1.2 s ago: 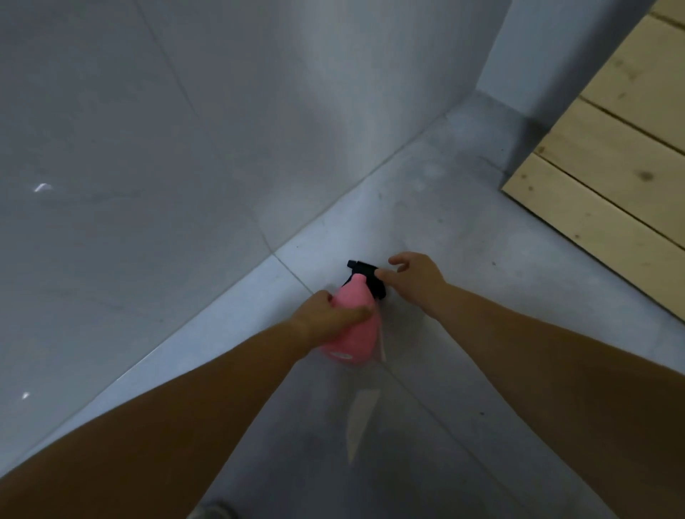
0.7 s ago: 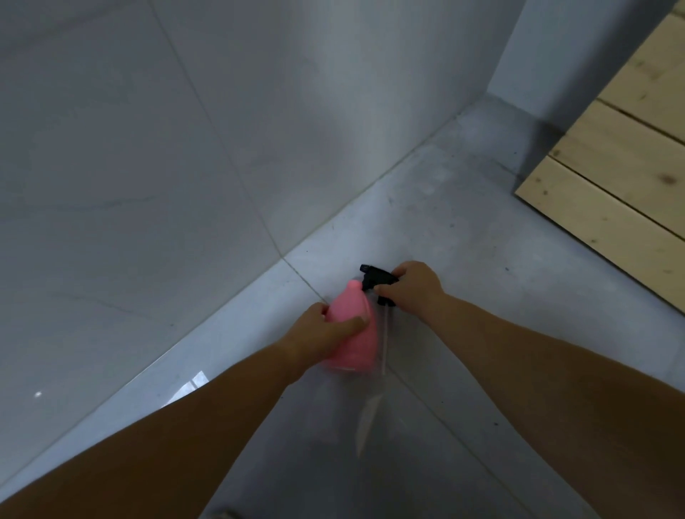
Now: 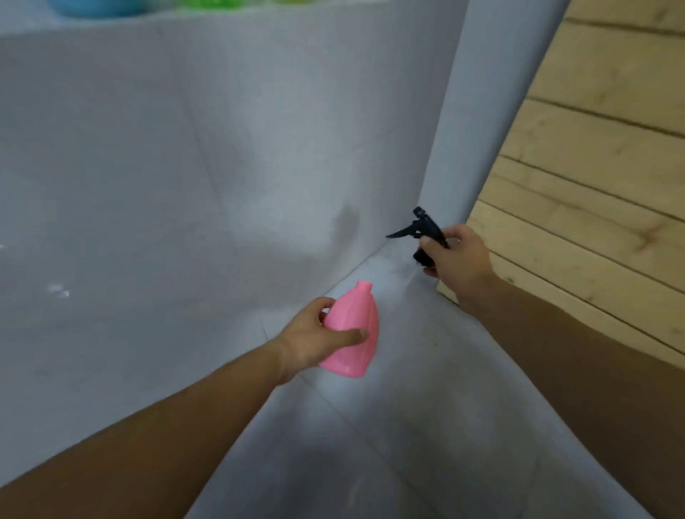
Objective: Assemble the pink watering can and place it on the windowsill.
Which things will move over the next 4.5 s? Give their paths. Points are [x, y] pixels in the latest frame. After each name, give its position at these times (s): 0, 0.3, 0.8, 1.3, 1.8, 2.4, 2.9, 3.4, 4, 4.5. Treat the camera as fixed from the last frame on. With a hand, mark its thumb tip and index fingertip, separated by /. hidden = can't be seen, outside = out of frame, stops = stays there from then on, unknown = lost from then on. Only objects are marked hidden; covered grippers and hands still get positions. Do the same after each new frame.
pink spray bottle body: [351, 332] [369, 311] [410, 330] [438, 344] [427, 351] [443, 343] [456, 338] [444, 357] [449, 357] [426, 316]
black trigger spray head with tube: [426, 230] [569, 94] [653, 74] [531, 159] [567, 151] [640, 94] [536, 171] [496, 174] [505, 139] [472, 101]
left hand: [365, 333]/[346, 306] [383, 322]/[362, 267] [436, 372]/[406, 268] [472, 364]/[446, 264] [438, 315]/[453, 289] [448, 297]/[477, 288] [473, 303]/[427, 237] [511, 344]/[435, 269] [518, 337]/[466, 272] [489, 268]/[424, 224]
right hand: [424, 239]/[433, 241] [564, 109]/[563, 118] [632, 103]/[640, 105] [524, 183]/[520, 180] [532, 237]/[504, 179] [576, 214]/[557, 149] [499, 197]/[492, 206] [477, 206]/[469, 212] [500, 175]/[490, 188] [517, 141]/[473, 145]

